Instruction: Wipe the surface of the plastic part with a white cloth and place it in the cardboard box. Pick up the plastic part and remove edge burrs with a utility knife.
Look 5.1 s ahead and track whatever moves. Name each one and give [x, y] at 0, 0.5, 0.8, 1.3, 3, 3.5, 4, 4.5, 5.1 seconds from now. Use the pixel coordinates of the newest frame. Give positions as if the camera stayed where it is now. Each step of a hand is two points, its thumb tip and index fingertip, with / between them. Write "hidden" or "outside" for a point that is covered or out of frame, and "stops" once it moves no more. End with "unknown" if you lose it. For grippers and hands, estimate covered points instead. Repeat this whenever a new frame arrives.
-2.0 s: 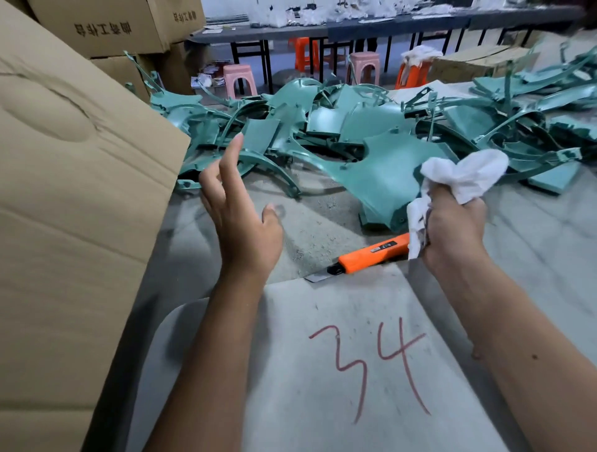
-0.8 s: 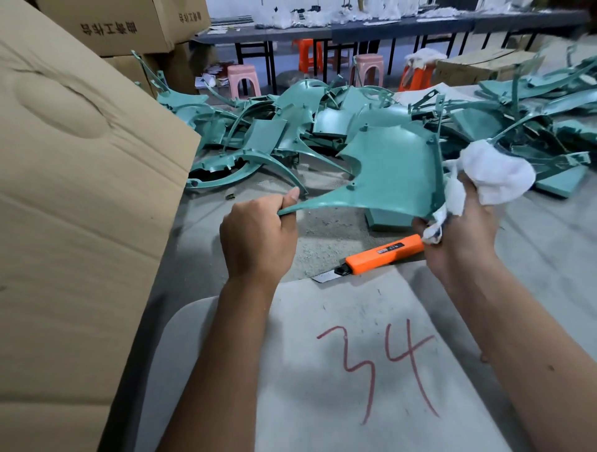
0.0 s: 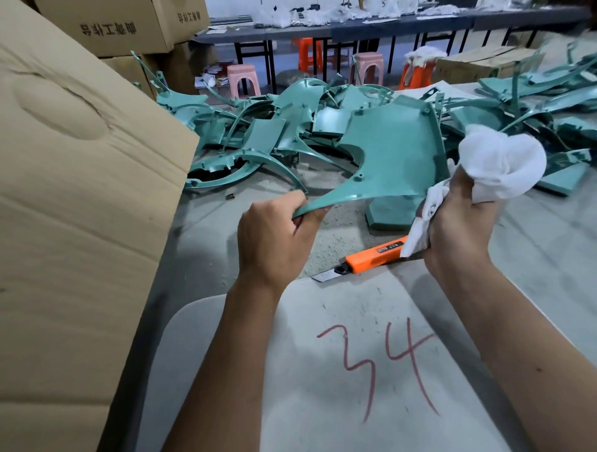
teal plastic part with curved arm: [394, 157] [372, 118] [402, 138] [307, 112] hidden hidden hidden hidden hidden
teal plastic part with curved arm: [226, 159] [226, 159] [226, 159] [226, 159] hidden hidden hidden [218, 165] [272, 119]
white cloth: [493, 168] [447, 165] [448, 182] [465, 172] [458, 185] stops
left hand: [329, 198]/[296, 223] [288, 206]/[301, 213] [309, 214]/[323, 234] [276, 216]/[286, 215] unknown
right hand: [456, 167]/[442, 190] [418, 165]/[376, 198] [393, 178]/[401, 207] [436, 176]/[440, 189] outside outside [273, 201]/[274, 200] [275, 191]/[275, 196] [341, 254]/[351, 243]

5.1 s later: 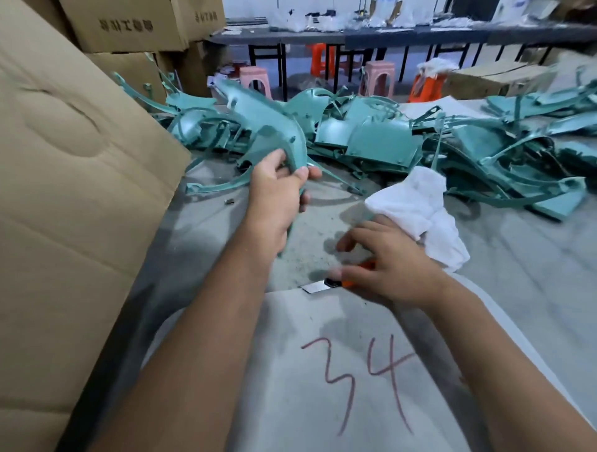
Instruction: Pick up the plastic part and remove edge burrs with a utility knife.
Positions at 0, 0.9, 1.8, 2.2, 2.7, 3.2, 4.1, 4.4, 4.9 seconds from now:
teal plastic part with curved arm: [272, 130] [344, 229] [284, 232] [293, 247] [291, 255] [295, 257] [293, 261] [290, 256] [276, 238]
orange utility knife: [354, 276] [411, 231] [374, 226] [340, 227] [338, 227] [335, 229] [425, 192] [431, 189] [370, 202]
left hand: [299, 173]/[306, 159] [275, 218]/[267, 241] [248, 195]/[263, 221] [290, 200]/[310, 245] [293, 222]/[296, 243] [298, 224]/[301, 242] [298, 212]/[300, 251] [298, 219]/[291, 245] [310, 234]/[318, 250]
right hand: [329, 267]/[342, 256] [384, 213]/[391, 207] [379, 203]/[375, 212] [349, 218]/[348, 228] [343, 220]/[352, 231] [338, 223]/[344, 239] [428, 199]/[426, 194] [433, 197]/[436, 187] [373, 208]/[372, 213]

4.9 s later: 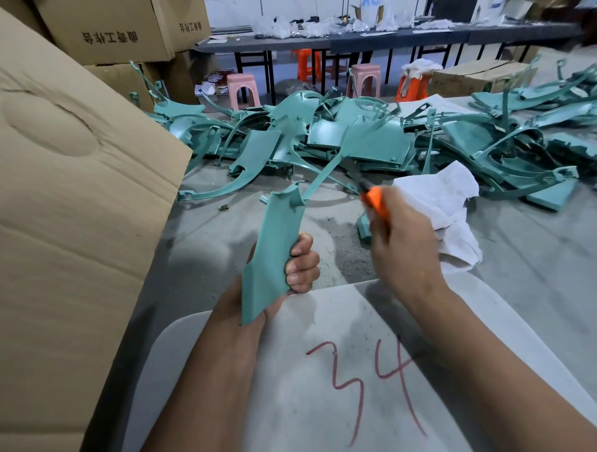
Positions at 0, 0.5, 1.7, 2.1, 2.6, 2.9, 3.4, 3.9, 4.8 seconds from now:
teal plastic part with curved arm: [275, 242] [281, 246] [286, 244] [286, 250] [303, 261] [306, 262] [305, 264] [291, 254] [291, 253]
orange utility knife: [375, 199] [392, 192] [348, 229] [343, 235] [353, 218] [349, 226] [349, 226] [345, 229] [350, 221]
left hand: [309, 236]/[318, 252] [317, 238]/[317, 253] [270, 209]/[290, 236] [258, 204]/[289, 233] [283, 207]/[306, 238] [294, 207]/[320, 242] [294, 208]/[317, 250] [266, 200]/[276, 242] [279, 211]/[298, 247]
right hand: [371, 207]/[370, 211] [389, 200]/[385, 201] [350, 216]/[336, 230] [338, 221]/[347, 253] [347, 213]/[355, 241] [341, 219]/[352, 249] [339, 220]/[351, 252] [342, 220]/[351, 250] [347, 214]/[356, 242]

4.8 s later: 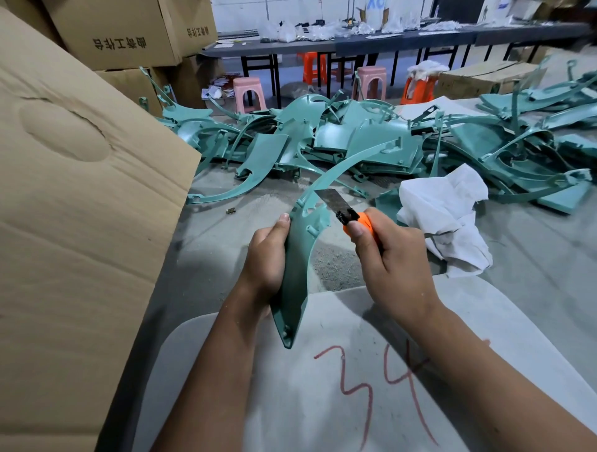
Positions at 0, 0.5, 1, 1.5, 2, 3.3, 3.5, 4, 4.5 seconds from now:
teal plastic part with curved arm: [298, 256] [299, 252] [298, 248] [292, 244] [293, 251] [257, 229] [261, 230] [291, 233] [296, 234]
orange utility knife: [357, 225] [353, 229] [365, 221] [347, 242] [355, 234] [335, 269] [335, 264] [351, 249] [348, 256]
left hand: [286, 214]/[306, 251] [277, 212]/[302, 250] [262, 213]/[284, 238] [259, 215]/[280, 236] [252, 213]/[267, 238] [222, 218]/[240, 229] [227, 218]/[247, 228] [282, 227]/[290, 242] [290, 231]/[298, 245]
right hand: [355, 218]/[363, 246] [352, 221]/[359, 252] [361, 216]/[370, 246] [331, 233]/[357, 256] [338, 230]/[361, 250] [317, 263]/[349, 279] [316, 257]/[342, 275] [336, 239]/[349, 263] [336, 245]/[349, 269]

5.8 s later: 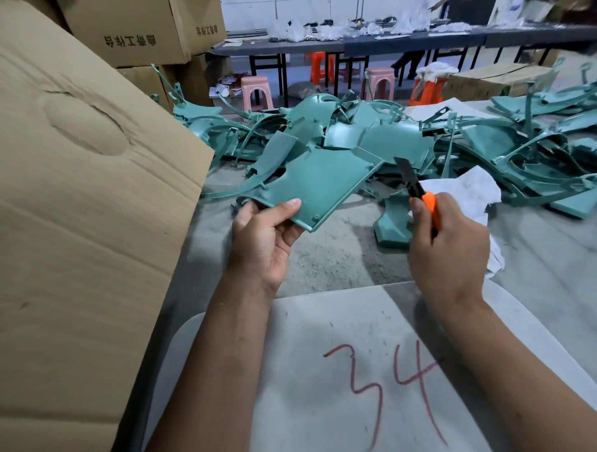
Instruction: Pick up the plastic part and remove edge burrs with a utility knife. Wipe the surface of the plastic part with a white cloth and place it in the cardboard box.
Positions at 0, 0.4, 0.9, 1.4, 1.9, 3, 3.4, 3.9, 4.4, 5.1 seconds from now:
teal plastic part with curved arm: [317, 185] [319, 188] [315, 187] [343, 203] [333, 210] [333, 228] [307, 242] [280, 205] [292, 217] [316, 184]
white cloth: [466, 198] [466, 198] [466, 198] [466, 198] [466, 198] [466, 198] [466, 198] [466, 198] [462, 203] [367, 237]
orange utility knife: [425, 202] [391, 212] [356, 238] [443, 205] [378, 219] [448, 197] [467, 196] [376, 276] stops
left hand: [298, 205]/[290, 186] [303, 210]/[294, 190] [299, 213]/[286, 196] [310, 221]/[304, 194] [326, 210]/[321, 204] [312, 242]/[323, 225] [288, 250]/[299, 227] [268, 221]/[266, 199] [279, 216]/[289, 206] [317, 202]/[326, 201]
right hand: [423, 197]/[429, 224] [379, 209]/[393, 232] [345, 236]/[367, 254] [440, 199]/[451, 230] [372, 216]/[384, 239] [438, 191]/[446, 221] [461, 191]/[467, 221] [364, 230]/[384, 251] [482, 222]/[466, 201] [341, 233]/[347, 245]

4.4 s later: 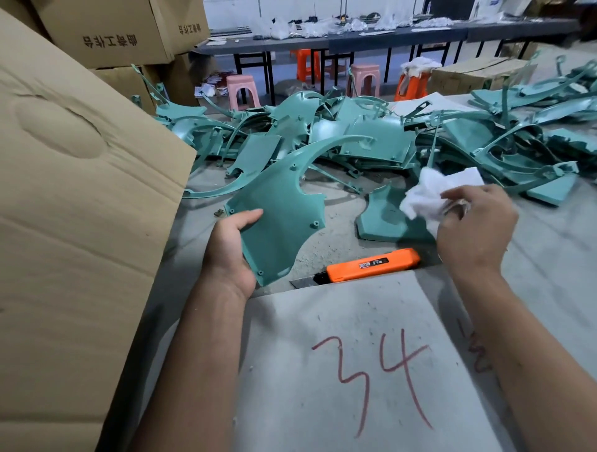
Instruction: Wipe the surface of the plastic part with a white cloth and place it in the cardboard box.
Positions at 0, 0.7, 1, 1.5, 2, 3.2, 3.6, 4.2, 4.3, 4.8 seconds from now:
teal plastic part with curved arm: [277, 214] [299, 180] [307, 175] [297, 206] [311, 213] [335, 232] [330, 236] [309, 216] [315, 218] [323, 235]
white cloth: [438, 194] [334, 229] [346, 233] [404, 200] [362, 229] [414, 192] [387, 213] [373, 214] [374, 216] [385, 221]
left hand: [263, 214]/[274, 204] [300, 198]/[310, 197] [304, 199]/[304, 189] [282, 202]/[280, 199] [297, 211]/[300, 208] [321, 226]/[320, 225] [324, 232]/[325, 230] [296, 216]/[308, 215] [299, 217]/[311, 215] [311, 229]/[320, 228]
right hand: [461, 212]/[445, 193] [324, 228]/[331, 239] [335, 220]/[352, 256] [437, 179]/[428, 213] [359, 210]/[366, 242] [400, 184]/[398, 184] [365, 211]/[367, 218] [372, 224]/[370, 204] [368, 220]/[364, 207] [363, 206]/[359, 210]

